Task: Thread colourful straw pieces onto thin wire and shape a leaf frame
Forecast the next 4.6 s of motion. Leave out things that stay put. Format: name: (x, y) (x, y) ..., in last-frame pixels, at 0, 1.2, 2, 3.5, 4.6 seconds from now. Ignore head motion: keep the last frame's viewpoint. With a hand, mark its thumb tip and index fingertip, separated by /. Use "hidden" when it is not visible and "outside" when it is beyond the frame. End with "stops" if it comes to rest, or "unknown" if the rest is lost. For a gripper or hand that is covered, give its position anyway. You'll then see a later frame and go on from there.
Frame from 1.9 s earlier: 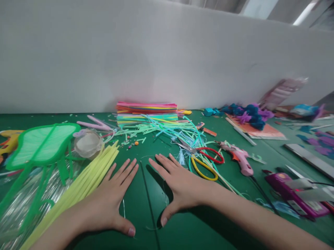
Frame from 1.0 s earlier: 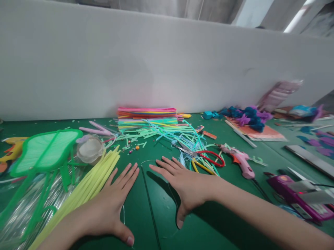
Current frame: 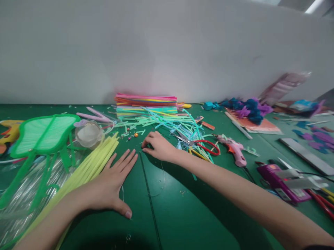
thin clear wire: (148, 197) (147, 219) stops
right hand: (143, 150)/(143, 147) (149, 192)/(140, 144) unknown

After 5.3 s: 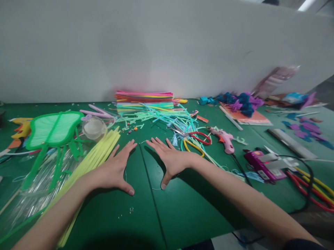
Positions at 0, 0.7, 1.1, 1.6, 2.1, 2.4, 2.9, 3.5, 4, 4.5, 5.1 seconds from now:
thin clear wire: (147, 193) (147, 193) (147, 193) (147, 193) (147, 193) (132, 210) (126, 202) (148, 174) (160, 134) (153, 105) hidden
left hand: (134, 195)/(137, 143) (133, 193)/(134, 142) (134, 191)/(135, 143) (134, 192)/(134, 143) (126, 152)/(126, 142) (130, 145)/(128, 150) (134, 154)/(129, 154) (128, 123)/(123, 121) (133, 97)/(124, 98) (147, 97)/(141, 104) (135, 85)/(148, 84)
right hand: (163, 192)/(147, 141) (162, 191)/(147, 140) (162, 191)/(147, 139) (162, 189)/(148, 138) (162, 146)/(162, 139) (156, 140)/(157, 139) (151, 140)/(152, 139) (143, 138)/(145, 135) (157, 95)/(148, 99) (158, 100)/(149, 100) (184, 82)/(172, 75)

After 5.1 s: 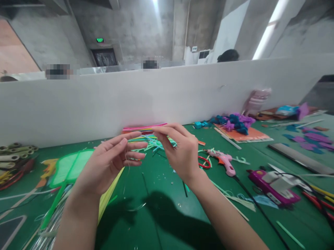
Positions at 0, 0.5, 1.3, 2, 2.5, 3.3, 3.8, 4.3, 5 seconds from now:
thin clear wire: (141, 142) (147, 136) (146, 137) (144, 135) (145, 134) (139, 138) (140, 126) (134, 167) (133, 148)
left hand: (131, 139)/(140, 134) (131, 137)/(135, 138) (137, 139)/(139, 141) (135, 141)/(136, 140) (135, 141)/(138, 139) (133, 142)/(135, 139) (128, 136)/(132, 136) (130, 136)/(134, 134) (139, 138)/(140, 139)
right hand: (159, 132)/(151, 130) (160, 128)/(151, 123) (163, 134)/(154, 137) (158, 134)/(153, 139) (158, 133)/(152, 139) (149, 141)/(145, 145) (144, 140)/(142, 148) (129, 165)/(130, 158) (130, 162)/(131, 157)

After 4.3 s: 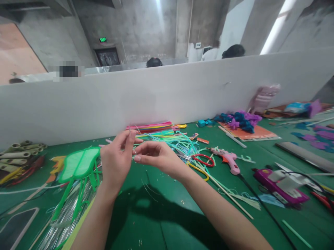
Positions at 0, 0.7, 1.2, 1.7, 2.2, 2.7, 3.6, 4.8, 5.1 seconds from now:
thin clear wire: (139, 163) (138, 145) (136, 136) (144, 128) (143, 134) (146, 144) (147, 145) (146, 142) (145, 141)
left hand: (135, 134)/(138, 132) (143, 135)/(144, 136) (135, 132)/(142, 131) (120, 137)/(123, 129) (127, 144)/(128, 153) (142, 153)/(141, 163) (143, 156)/(143, 164) (142, 156)/(142, 165) (133, 153)/(135, 160)
right hand: (134, 161)/(134, 154) (135, 158)/(136, 153) (138, 149)/(134, 147) (155, 136)/(149, 135) (152, 137)/(147, 126) (150, 139)/(150, 142) (154, 137)/(153, 139) (151, 136)/(159, 144) (152, 137)/(153, 139)

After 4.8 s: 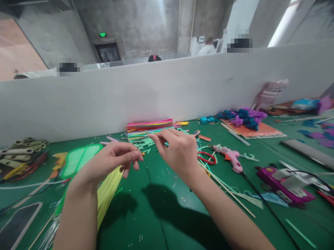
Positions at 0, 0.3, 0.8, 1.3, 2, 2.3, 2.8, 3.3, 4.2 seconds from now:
thin clear wire: (146, 139) (145, 138) (144, 142) (144, 141) (145, 139) (143, 136) (145, 134) (145, 135) (161, 181)
left hand: (141, 153)/(141, 162) (132, 150)/(134, 157) (137, 144)/(142, 148) (142, 143)/(149, 144) (143, 138)/(149, 148) (143, 136)/(142, 142) (143, 135)/(139, 143) (142, 134)/(140, 143) (134, 131)/(132, 131)
right hand: (151, 133)/(159, 141) (152, 134)/(154, 136) (150, 138)/(152, 142) (151, 137)/(151, 141) (151, 137)/(154, 143) (148, 136)/(154, 139) (148, 135)/(155, 138) (150, 133)/(158, 138) (143, 141)/(144, 145)

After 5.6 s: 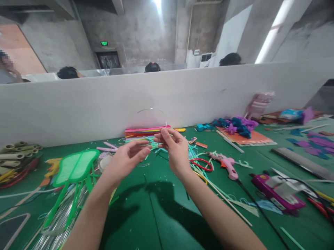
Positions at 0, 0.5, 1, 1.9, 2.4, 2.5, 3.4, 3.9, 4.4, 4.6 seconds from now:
thin clear wire: (153, 111) (158, 118) (163, 120) (167, 121) (166, 121) (166, 120) (167, 106) (159, 95) (170, 98) (168, 105)
left hand: (151, 146)/(150, 141) (158, 152)/(157, 155) (157, 155)/(157, 151) (159, 162)/(162, 156) (159, 166)/(165, 160) (159, 165)/(165, 159) (156, 158)/(157, 157) (150, 154)/(153, 152) (153, 153)/(155, 140) (160, 150)/(157, 140)
right hand: (163, 128)/(160, 130) (159, 130)/(156, 132) (157, 134)/(157, 133) (163, 130)/(162, 128) (163, 131)/(162, 128) (163, 130)/(161, 127) (165, 126)/(156, 129) (165, 127)/(156, 134) (163, 128)/(153, 133) (160, 130)/(151, 136)

